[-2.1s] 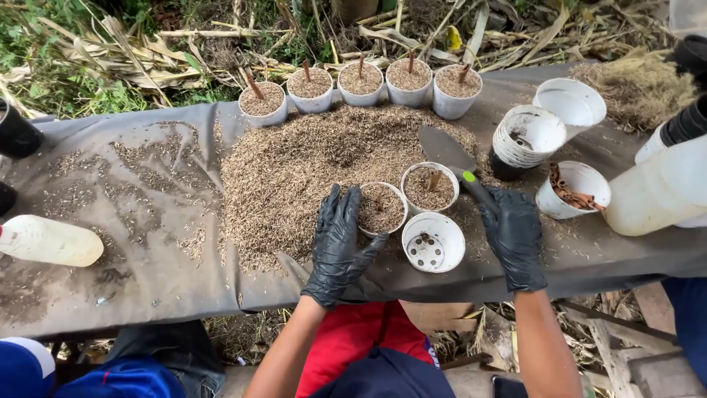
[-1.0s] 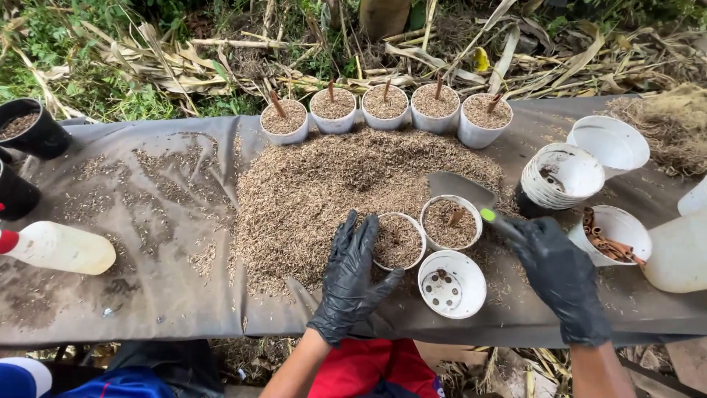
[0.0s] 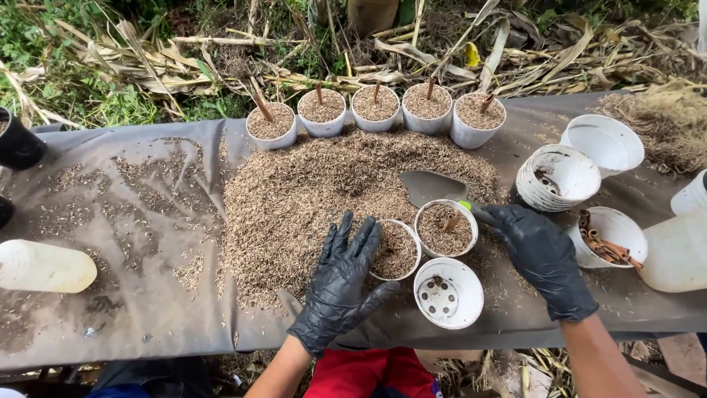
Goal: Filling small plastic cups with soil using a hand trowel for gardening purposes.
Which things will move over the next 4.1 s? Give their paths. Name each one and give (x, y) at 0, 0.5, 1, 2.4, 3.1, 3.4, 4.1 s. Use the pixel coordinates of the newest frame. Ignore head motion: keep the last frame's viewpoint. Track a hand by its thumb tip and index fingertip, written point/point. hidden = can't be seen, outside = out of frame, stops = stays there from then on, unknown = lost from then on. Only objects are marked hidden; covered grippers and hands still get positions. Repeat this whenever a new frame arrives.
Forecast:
hand trowel with black and green handle: (460, 202) (447, 195) (424, 189) (426, 185) (454, 168) (489, 173) (569, 260)
left hand: (396, 283)/(379, 225) (362, 178)/(339, 153) (397, 163)/(388, 154) (371, 164)/(362, 144) (433, 342)/(399, 292) (466, 334)/(417, 284) (475, 331)/(418, 282)
right hand: (507, 226)/(493, 201) (487, 215)/(482, 199) (463, 205)/(448, 185) (468, 200)/(460, 178) (512, 189)/(491, 163) (563, 197)/(543, 175) (664, 296)/(630, 265)

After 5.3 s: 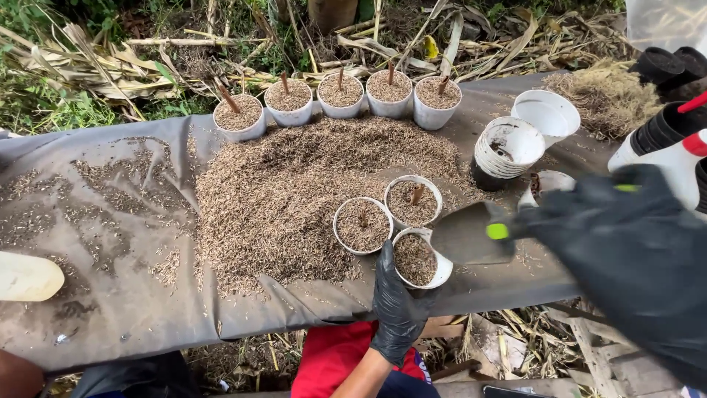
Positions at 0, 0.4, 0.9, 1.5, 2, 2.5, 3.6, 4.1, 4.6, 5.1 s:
hand trowel with black and green handle: (490, 232) (482, 173) (414, 117) (403, 149) (352, 164) (370, 147) (539, 194) (514, 259) (491, 243) (511, 239)
right hand: (540, 228)/(525, 227) (533, 180)/(534, 161) (457, 117)/(453, 108) (435, 138)/(443, 151) (385, 150)/(378, 156) (404, 143)/(397, 139) (607, 214)/(590, 193) (603, 266)/(567, 240) (583, 252)/(534, 217) (622, 257)/(569, 221)

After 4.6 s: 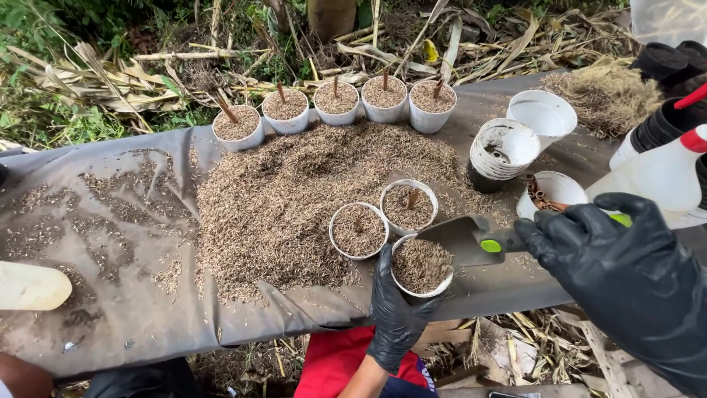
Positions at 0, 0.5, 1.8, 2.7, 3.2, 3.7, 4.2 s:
hand trowel with black and green handle: (483, 243) (503, 238) (528, 244) (486, 228) (478, 206) (461, 204) (462, 202)
left hand: (444, 286)/(388, 245) (444, 286)/(390, 243) (446, 292)/(389, 252) (397, 210)/(401, 208) (398, 205)/(399, 200) unknown
right hand: (575, 250)/(523, 216) (616, 254)/(560, 218) (602, 301)/(566, 259) (520, 274)/(538, 258) (510, 245)/(519, 232) (495, 233)/(501, 220) (492, 233)/(499, 220)

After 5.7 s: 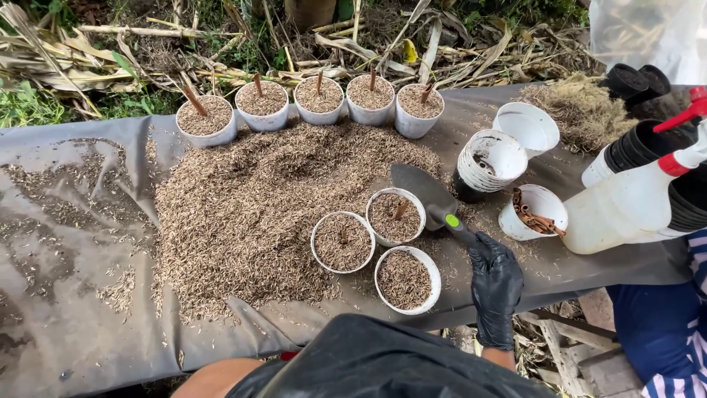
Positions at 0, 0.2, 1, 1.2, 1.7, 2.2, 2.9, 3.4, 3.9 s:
hand trowel with black and green handle: (446, 216) (447, 216) (449, 222) (452, 219) (454, 218) (438, 167) (435, 171) (451, 174) (435, 178)
right hand: (472, 244)/(479, 236) (472, 248)/(481, 238) (475, 255)/(482, 243) (472, 254)/(481, 242) (476, 251)/(483, 237) (455, 186)/(472, 175) (454, 192)/(468, 185) (485, 205)/(456, 180) (464, 222)/(446, 196)

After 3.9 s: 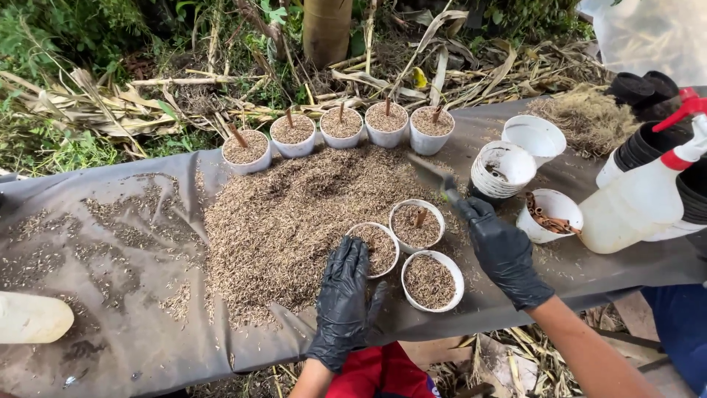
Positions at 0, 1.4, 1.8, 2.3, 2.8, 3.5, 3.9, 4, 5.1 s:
hand trowel with black and green handle: (445, 182) (442, 197) (445, 202) (454, 204) (426, 198) (432, 196) stops
left hand: (384, 281)/(364, 243) (382, 281)/(364, 244) (382, 284)/(362, 243) (386, 290)/(378, 256) (390, 291)/(380, 258) (388, 296)/(379, 262) (386, 302)/(369, 262) (389, 307)/(370, 266) (395, 316)/(372, 267)
right hand: (476, 221)/(457, 198) (470, 226)/(462, 203) (475, 233)/(468, 214) (488, 231)/(471, 211) (464, 224)/(454, 203) (461, 220)/(454, 202) (488, 233)/(488, 219) (538, 211)/(544, 203) (542, 200)/(537, 178)

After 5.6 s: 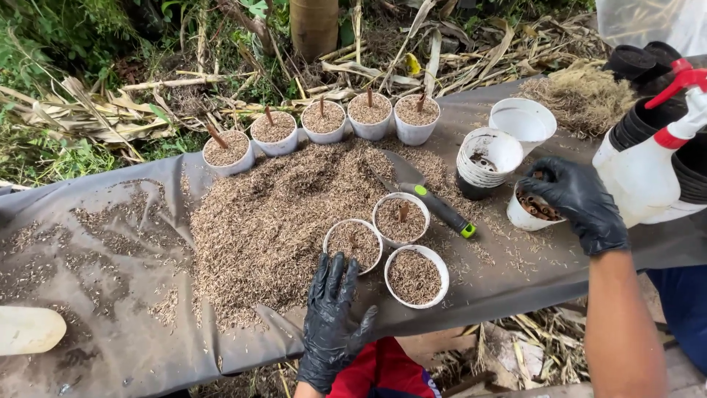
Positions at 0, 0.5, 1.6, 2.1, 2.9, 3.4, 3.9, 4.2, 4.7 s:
brown cinnamon-like stick: hidden (557, 171) (440, 266) (426, 271) stops
left hand: (377, 307)/(353, 260) (373, 305)/(351, 261) (371, 307)/(349, 261) (371, 308)/(346, 263) (369, 307)/(345, 262) (404, 314)/(384, 278) (407, 308)/(396, 280) stops
right hand: (522, 181)/(523, 175) (570, 163)/(574, 156) (454, 263)/(452, 256) (433, 268)/(429, 267) (415, 273)/(416, 265) (417, 265)/(417, 260) (418, 269)/(417, 263) stops

